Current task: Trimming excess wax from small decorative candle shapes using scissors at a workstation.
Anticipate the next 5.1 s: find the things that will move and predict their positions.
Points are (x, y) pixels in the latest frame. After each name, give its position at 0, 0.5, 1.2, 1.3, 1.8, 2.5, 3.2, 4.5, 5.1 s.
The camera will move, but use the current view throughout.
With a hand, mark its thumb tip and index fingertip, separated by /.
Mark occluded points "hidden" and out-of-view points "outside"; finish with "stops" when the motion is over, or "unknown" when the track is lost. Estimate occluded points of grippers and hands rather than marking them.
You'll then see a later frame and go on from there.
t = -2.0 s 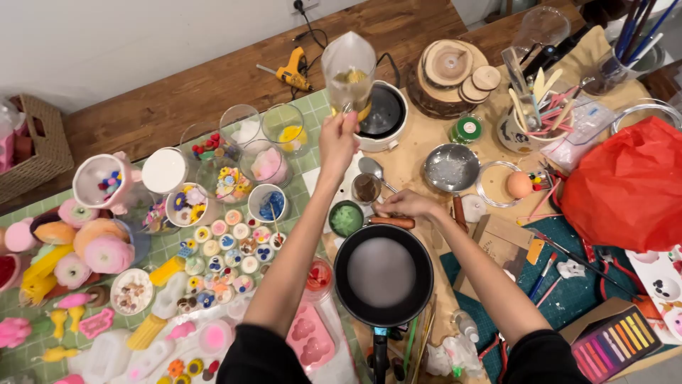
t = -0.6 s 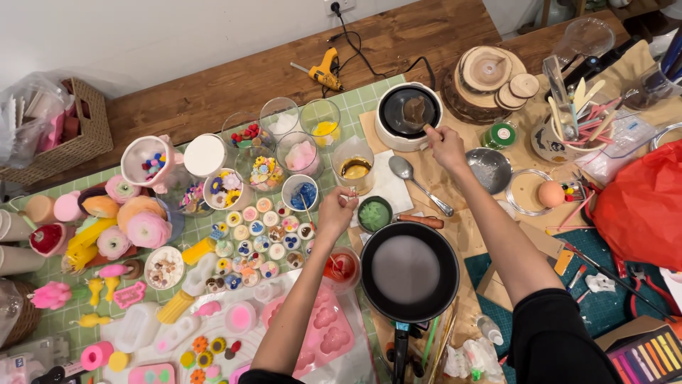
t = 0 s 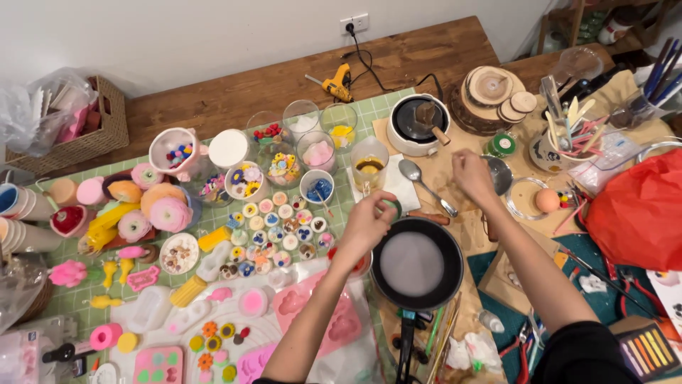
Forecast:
black scissors: hidden outside (417, 372) (420, 370) (438, 362) outside (385, 382) (388, 379) (395, 375)
left hand: (394, 211)/(394, 201) (309, 309)/(315, 302) (258, 380)/(263, 372) (278, 382)/(283, 373) (381, 345)/(383, 336) (372, 348)/(371, 336) (345, 344)/(350, 338) (354, 354)/(352, 325) (363, 354)/(369, 338)
right hand: (455, 153)/(458, 153) (404, 288)/(404, 286) outside outside (440, 364)/(451, 356) outside/(396, 382) outside outside outside

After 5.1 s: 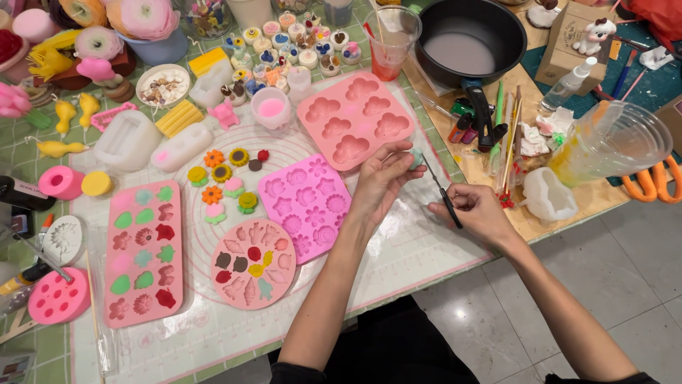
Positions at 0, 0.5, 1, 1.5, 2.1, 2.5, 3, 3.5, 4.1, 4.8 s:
black scissors: (443, 194) (445, 195) (458, 181) (454, 168) (453, 175) (456, 183) (460, 187) (461, 183) (470, 185) (475, 178)
mint green wax shape: (416, 159) (417, 160) (420, 163) (429, 170) (435, 170) (433, 170) (438, 170) (435, 173) (436, 178) (426, 166)
left hand: (407, 158)/(409, 146) (408, 158)/(411, 148) (412, 161)/(415, 151) (421, 170)/(426, 162) (422, 169)/(428, 161) (405, 153)/(422, 154) (428, 172)/(434, 175) (424, 176)/(427, 178) (427, 180)/(433, 180) (418, 166)/(426, 169)
right hand: (433, 209)/(450, 214) (435, 210)/(453, 215) (442, 194)/(445, 199) (436, 176)/(435, 173) (440, 179)/(441, 162) (440, 181)/(446, 170) (444, 179)/(452, 173) (443, 176)/(448, 166) (448, 176)/(449, 169) (456, 190)/(458, 188)

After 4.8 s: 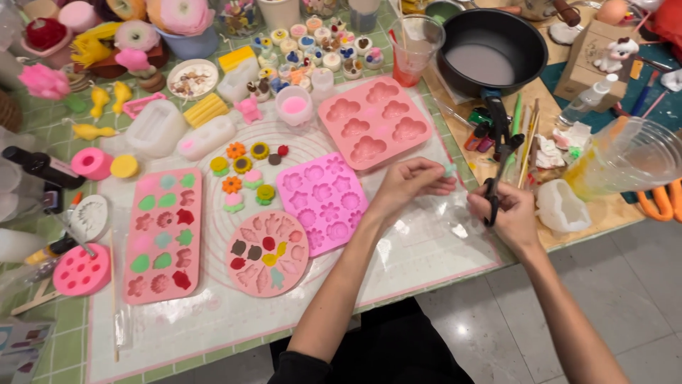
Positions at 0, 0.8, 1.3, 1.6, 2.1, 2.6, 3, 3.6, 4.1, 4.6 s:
black scissors: (494, 187) (478, 206) (478, 204) (479, 204) (482, 205) (477, 208) (474, 207) (463, 180) (417, 185) (354, 183)
left hand: (439, 172)/(446, 175) (430, 160)/(434, 160) (428, 159)/(441, 156) (431, 159)/(444, 156) (433, 162)/(445, 160) (433, 162)/(445, 159) (434, 162)/(445, 159) (438, 169)/(437, 163) (304, 175)/(295, 158) (208, 219)/(184, 206)
right hand: (475, 198)/(477, 196) (461, 220)/(487, 227) (461, 216)/(487, 226) (465, 216)/(489, 227) (468, 216)/(493, 230) (460, 217)/(479, 234) (458, 215)/(472, 232) (453, 188)/(445, 186) (403, 204)/(399, 198) (350, 199)/(358, 187)

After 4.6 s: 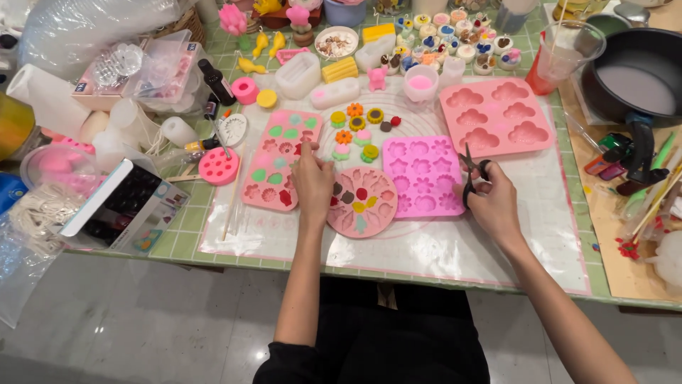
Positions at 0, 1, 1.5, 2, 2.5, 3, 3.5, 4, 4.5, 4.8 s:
black scissors: (471, 173) (368, 192) (361, 195) (426, 174) (535, 175) (586, 212) (603, 216) (619, 231) stops
brown wax shape: (347, 197) (347, 197) (366, 193) (388, 188) (481, 177) (592, 169) (610, 182) (619, 190) (617, 192) (622, 194)
round pink silicone mold: (360, 202) (365, 208) (365, 210) (374, 210) stops
left hand: (331, 164)/(317, 146) (336, 195)/(329, 183) (339, 197)/(325, 193) (349, 186)/(345, 181) (476, 176)/(480, 175) (587, 164)/(597, 167) (605, 175)/(614, 178) (616, 181)/(621, 186) (614, 184)/(621, 192) (617, 187)/(625, 193)
right hand: (461, 187)/(474, 178) (355, 203)/(371, 199) (356, 206)/(356, 190) (397, 187)/(410, 189) (499, 181)/(507, 182) (583, 213)/(556, 232) (595, 217)/(574, 241) (603, 231)/(603, 266) (601, 238)/(607, 274) (609, 235)/(596, 270)

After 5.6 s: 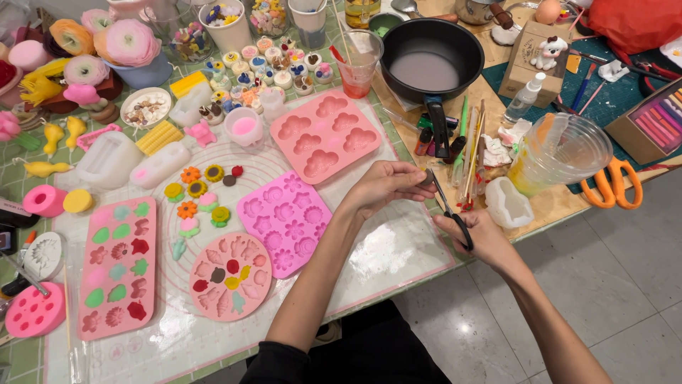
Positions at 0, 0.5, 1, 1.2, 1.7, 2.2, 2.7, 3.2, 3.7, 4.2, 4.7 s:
black scissors: (450, 212) (461, 197) (405, 206) (376, 206) (375, 213) (377, 214) (325, 219) (246, 254) (229, 264) (221, 258) (242, 241)
brown wax shape: (427, 178) (411, 176) (279, 169) (236, 183) (225, 189) (213, 196) stops
red wax shape: (199, 285) (199, 285) (199, 285) (199, 285) (199, 285) (199, 285) (199, 285) (199, 285) (199, 285) (206, 270) hidden
left hand: (420, 173)/(427, 178) (404, 178)/(410, 173) (275, 174)/(279, 166) (232, 187)/(234, 178) (223, 193)/(216, 192) (204, 195)/(202, 190) (195, 256)/(197, 251) (201, 262)/(207, 249) (192, 268)/(179, 251) (195, 264)/(176, 256) (195, 263)/(167, 264)
right hand: (438, 220)/(461, 244) (459, 198)/(454, 231) (382, 220)/(387, 232) (355, 221)/(358, 231) (355, 228)/(358, 233) (356, 229)/(359, 233) (306, 233)/(305, 230) (229, 277)/(228, 267) (213, 286)/(213, 268) (204, 283)/(218, 267) (226, 261)/(224, 256)

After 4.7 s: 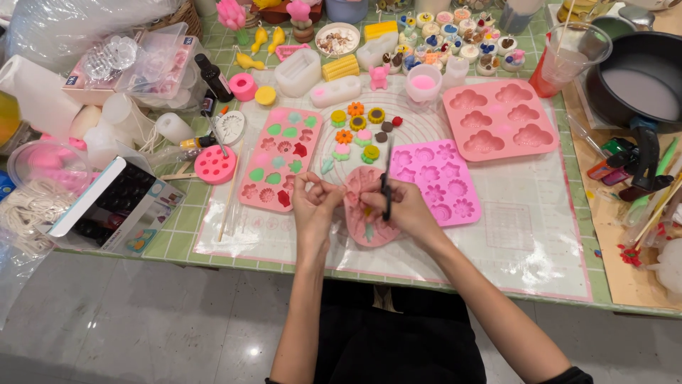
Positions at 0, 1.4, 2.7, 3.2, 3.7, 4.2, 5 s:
black scissors: (386, 187) (453, 195) (446, 197) (448, 187) (405, 194) (385, 212) (420, 179)
brown wax shape: (357, 203) (357, 203) (357, 203) (357, 203) (357, 203) (357, 203) (385, 187)
left hand: (341, 187)/(319, 178) (406, 128)/(408, 123) (412, 121)/(412, 117) (317, 180)/(314, 172) (349, 197)/(333, 200) (349, 200)/(338, 204) (344, 202)/(335, 207)
right hand: (367, 197)/(363, 193) (418, 206)/(410, 198) (414, 209)/(407, 204) (415, 199)/(408, 194) (379, 204)/(376, 197) (365, 217)/(367, 195) (394, 187)/(385, 182)

